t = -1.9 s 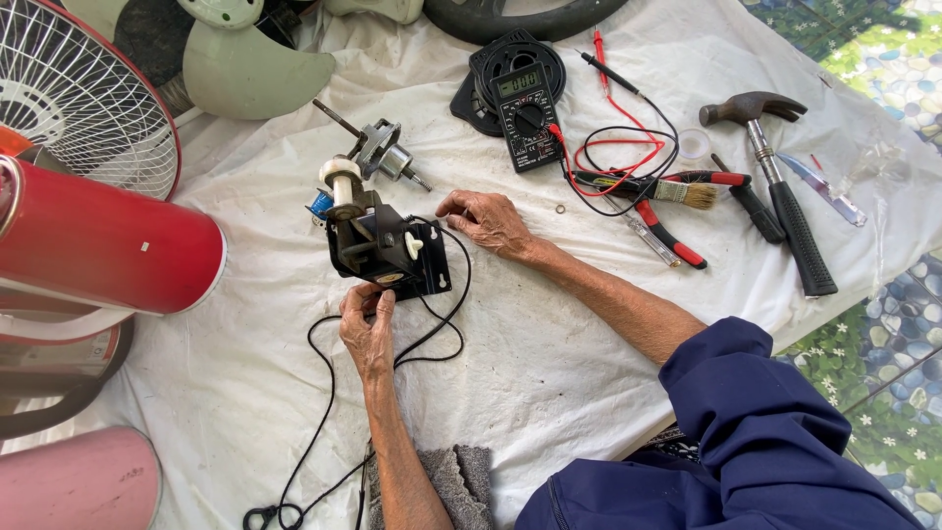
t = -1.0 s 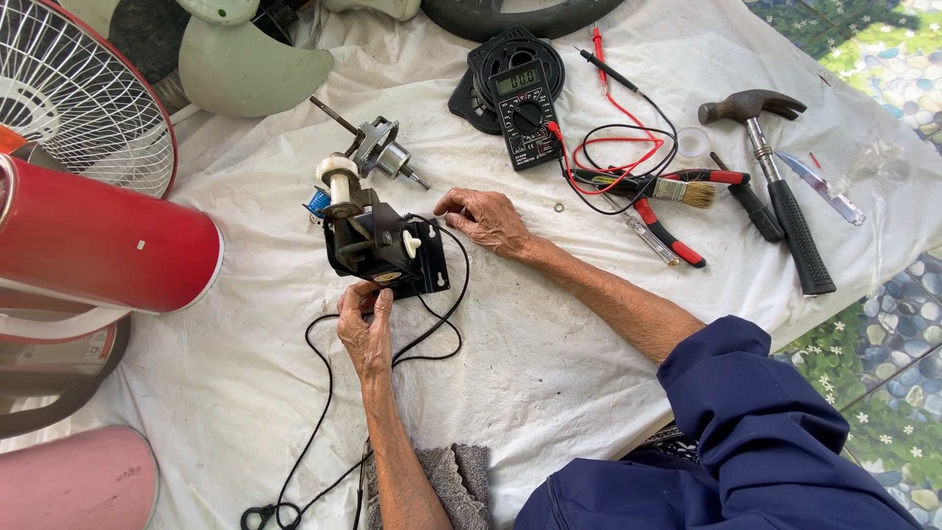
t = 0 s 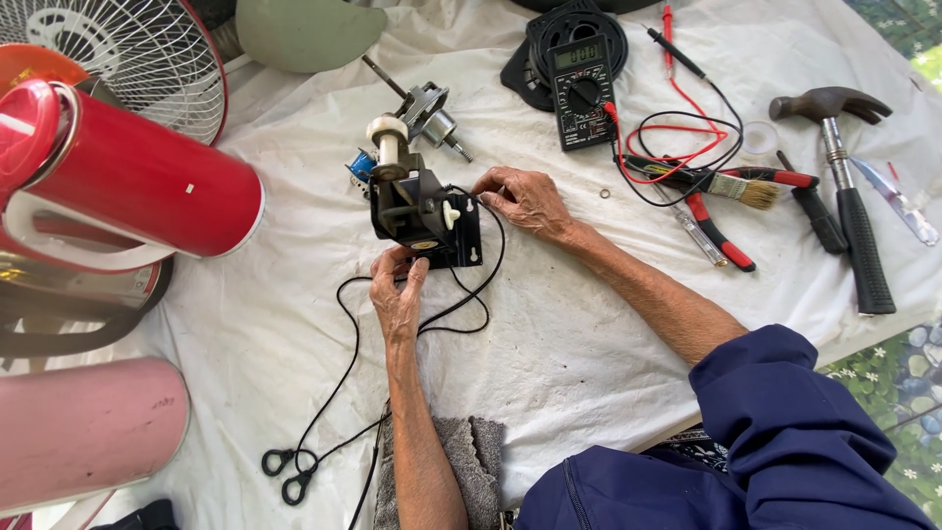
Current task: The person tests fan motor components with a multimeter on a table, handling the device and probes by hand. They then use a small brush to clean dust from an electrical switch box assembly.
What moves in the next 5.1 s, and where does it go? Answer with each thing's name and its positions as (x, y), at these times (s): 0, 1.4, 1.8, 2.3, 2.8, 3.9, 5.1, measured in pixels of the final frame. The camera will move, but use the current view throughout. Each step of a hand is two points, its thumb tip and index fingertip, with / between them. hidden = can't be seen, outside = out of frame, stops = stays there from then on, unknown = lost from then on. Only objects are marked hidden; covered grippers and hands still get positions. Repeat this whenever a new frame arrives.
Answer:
small paintbrush with black handle: (705, 181) (705, 181) (705, 181) (705, 181) (707, 180) (740, 203) (529, 167)
left hand: (423, 261)/(413, 250) (454, 264)/(409, 240) (459, 261)/(415, 240) (456, 260)/(410, 231) (458, 259)/(417, 231) (458, 258)/(421, 232) (460, 256)/(414, 228)
right hand: (480, 195)/(472, 192) (503, 173)/(490, 165) (553, 125)/(603, 44) (580, 100)/(596, 58) (742, 165)/(745, 165) (760, 215)/(735, 188) (505, 172)/(504, 155)

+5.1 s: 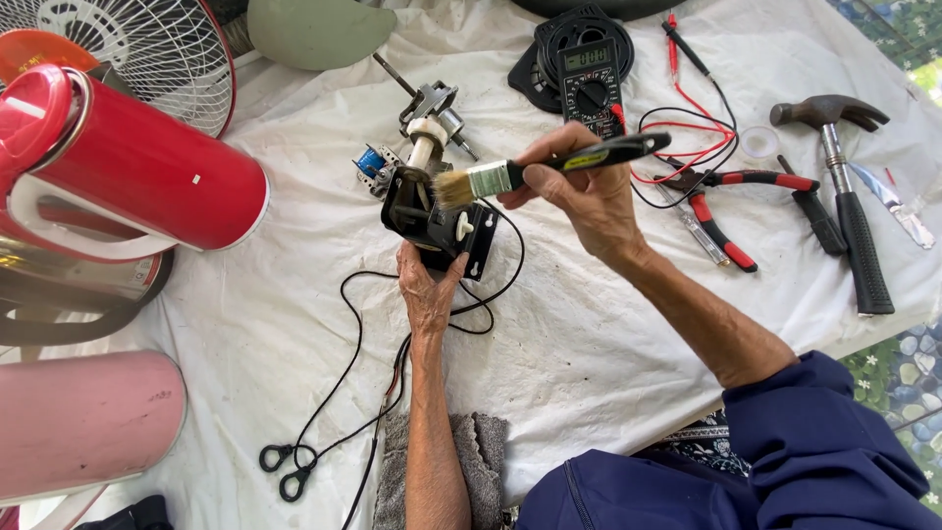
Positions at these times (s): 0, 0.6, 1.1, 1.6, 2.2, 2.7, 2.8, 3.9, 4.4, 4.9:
small paintbrush with black handle: (542, 166) (512, 122) (494, 164) (532, 112) (518, 127) (517, 128) (513, 136) (498, 158) (510, 156) (503, 195)
right hand: (520, 170)/(518, 154) (476, 130)/(479, 129) (461, 167)/(463, 161) (509, 111)/(509, 101) (503, 121)/(503, 122) (491, 124)/(495, 131) (478, 140)/(485, 140) (460, 157)/(467, 151) (470, 154)/(475, 148) (457, 208)/(454, 198)

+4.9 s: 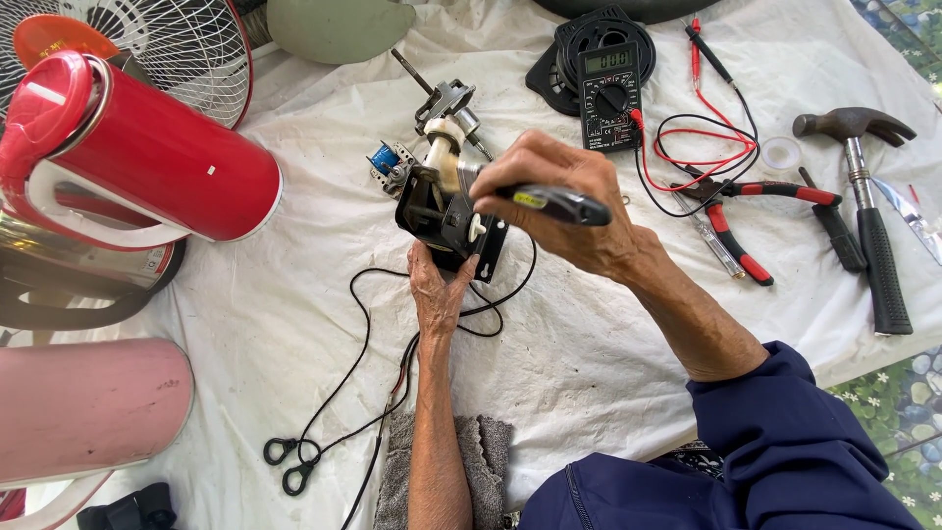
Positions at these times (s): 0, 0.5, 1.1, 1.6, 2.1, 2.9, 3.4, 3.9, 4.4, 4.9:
black fan switch box assembly with white knob and cords: (445, 215) (446, 215) (444, 217) (442, 215) (442, 214) (409, 216) (406, 212) (404, 211) (400, 210) (397, 208)
small paintbrush with black handle: (518, 193) (530, 180) (516, 172) (533, 172) (513, 177) (501, 179) (470, 209) (471, 208) (453, 223) (456, 244)
left hand: (476, 259)/(436, 231) (476, 259)/(437, 233) (476, 259)/(436, 229) (474, 260)/(434, 231) (475, 258)/(434, 230) (437, 246)/(413, 234) (432, 245)/(414, 230) (428, 246)/(412, 232) (424, 245)/(414, 235) (416, 248)/(411, 239)
right hand: (472, 205)/(469, 194) (484, 186)/(492, 185) (484, 169)/(489, 171) (488, 174)/(491, 181) (477, 174)/(492, 185) (470, 176)/(477, 179) (449, 216)/(453, 213) (445, 216)/(451, 214) (433, 231)/(430, 228) (441, 253)/(442, 252)

